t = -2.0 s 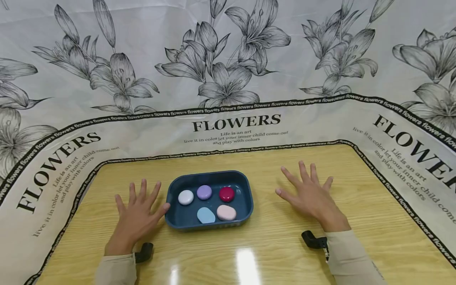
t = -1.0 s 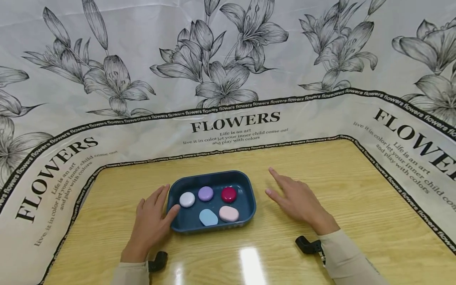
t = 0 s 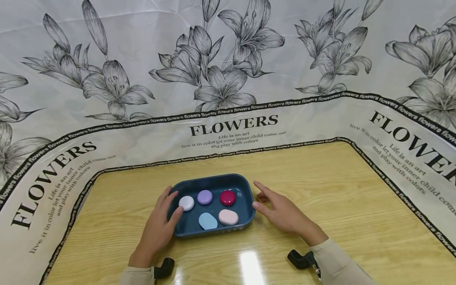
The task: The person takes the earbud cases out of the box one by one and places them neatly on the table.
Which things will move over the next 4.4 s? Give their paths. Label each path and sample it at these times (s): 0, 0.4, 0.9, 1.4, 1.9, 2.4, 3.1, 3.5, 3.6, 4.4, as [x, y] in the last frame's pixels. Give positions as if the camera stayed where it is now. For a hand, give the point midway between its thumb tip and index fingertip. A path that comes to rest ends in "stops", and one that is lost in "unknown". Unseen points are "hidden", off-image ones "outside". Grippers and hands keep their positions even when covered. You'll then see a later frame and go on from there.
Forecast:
right hand: [260, 191] [259, 192] [258, 192] [252, 186] [249, 186] [239, 178] [231, 193] [232, 199] stops

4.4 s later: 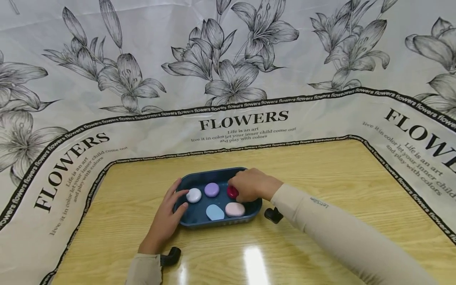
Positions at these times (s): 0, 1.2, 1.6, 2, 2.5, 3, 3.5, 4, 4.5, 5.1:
round magenta earbud case: [232, 192] [230, 191] [229, 190] [228, 188] [228, 182] [231, 174] [234, 173] [240, 170] [246, 169] [260, 163]
right hand: [242, 193] [240, 192] [237, 192] [235, 189] [232, 184] [236, 175] [239, 172] [244, 170] [251, 169] [265, 163]

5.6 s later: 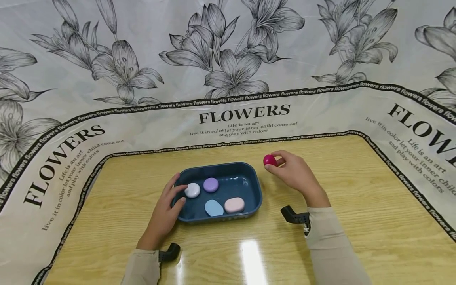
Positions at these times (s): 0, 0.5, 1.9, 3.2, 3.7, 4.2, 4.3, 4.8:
round magenta earbud case: [269, 162] [279, 165] [284, 170] stops
right hand: [275, 160] [284, 165] [288, 170] [289, 164] [271, 165] [258, 167] [256, 169] [245, 180]

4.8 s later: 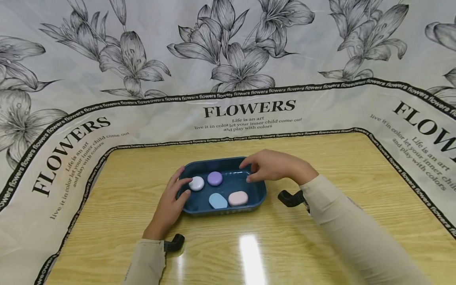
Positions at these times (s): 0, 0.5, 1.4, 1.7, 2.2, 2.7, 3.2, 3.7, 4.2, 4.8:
right hand: [250, 174] [242, 182] [240, 191] [241, 193] [241, 197] [242, 198] [241, 199] [240, 199] [239, 199] [236, 190]

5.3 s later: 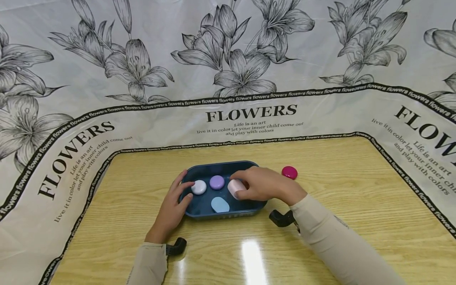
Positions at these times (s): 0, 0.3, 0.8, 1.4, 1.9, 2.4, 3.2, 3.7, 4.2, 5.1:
oval pale pink earbud case: [237, 188] [239, 186] [245, 180] [257, 176] [264, 175] [273, 174] [288, 170] [298, 170] [309, 171] [313, 172]
right hand: [240, 186] [242, 185] [249, 177] [260, 173] [267, 172] [277, 171] [293, 166] [303, 165] [314, 167] [318, 169]

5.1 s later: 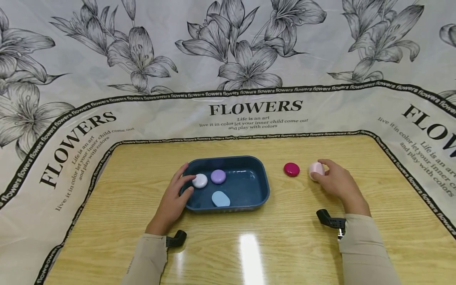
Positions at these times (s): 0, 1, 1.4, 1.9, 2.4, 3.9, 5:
right hand: [321, 166] [323, 166] [326, 165] [325, 157] [311, 158] [271, 167] [248, 181]

